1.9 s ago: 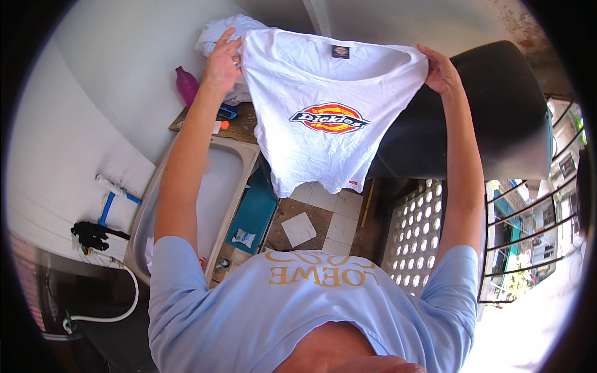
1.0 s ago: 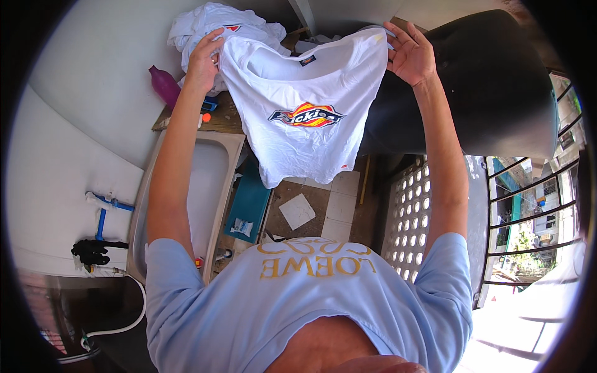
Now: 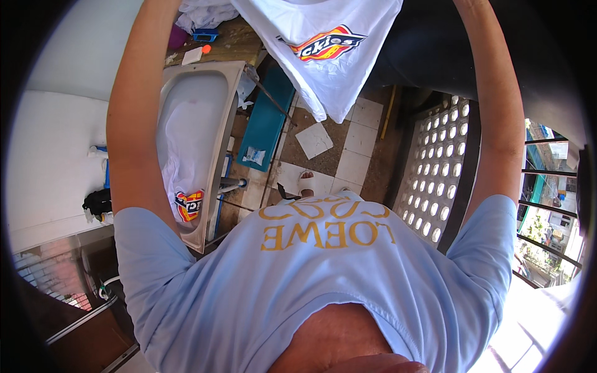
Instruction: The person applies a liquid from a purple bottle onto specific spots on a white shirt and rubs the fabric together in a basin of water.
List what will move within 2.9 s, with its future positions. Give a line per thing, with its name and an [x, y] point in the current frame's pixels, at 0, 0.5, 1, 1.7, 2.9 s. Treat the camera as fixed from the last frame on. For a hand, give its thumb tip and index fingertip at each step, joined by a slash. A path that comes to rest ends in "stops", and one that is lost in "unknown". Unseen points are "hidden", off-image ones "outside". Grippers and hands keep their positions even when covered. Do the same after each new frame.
white Dickies logo shirt: [322, 42] [306, 27] [291, 14] [304, 6] [297, 2]

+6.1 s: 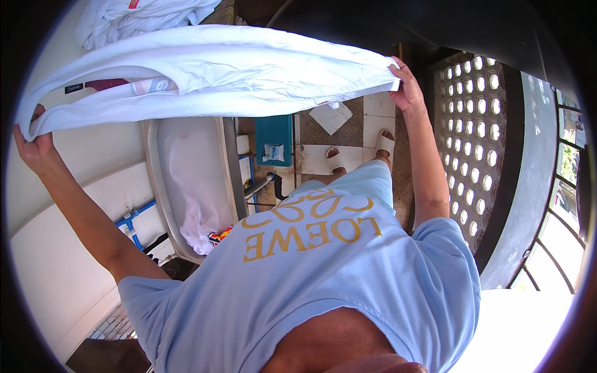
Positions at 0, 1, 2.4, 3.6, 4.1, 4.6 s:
white Dickies logo shirt: [219, 75] [239, 111] [252, 99] [260, 81] [231, 82] [212, 86]
right hand: [393, 64]/[390, 58] [389, 101]/[341, 97] [434, 86]/[386, 87] [429, 117]/[389, 94] [421, 103]/[385, 96] [310, 68]/[307, 41]

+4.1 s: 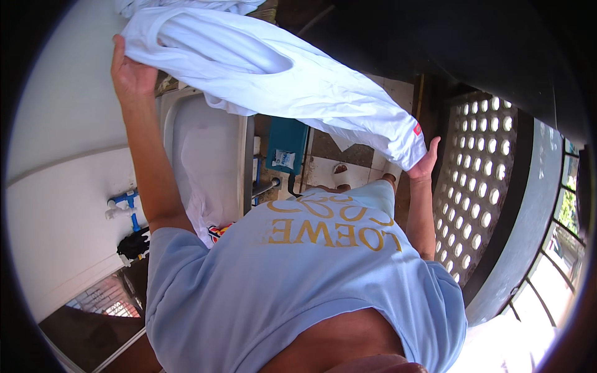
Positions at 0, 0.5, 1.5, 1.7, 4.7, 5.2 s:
white Dickies logo shirt: [275, 79] [272, 78] [317, 83] [318, 86] [161, 161] [168, 172]
left hand: [117, 39]/[133, 25] [182, 20]/outside [297, 26]/outside [307, 33]/outside [166, 210]/[171, 203] [211, 206]/[188, 218]
right hand: [439, 136]/[408, 123] [354, 85]/[355, 59] outside outside [61, 128]/[67, 132] [79, 114]/[84, 114]

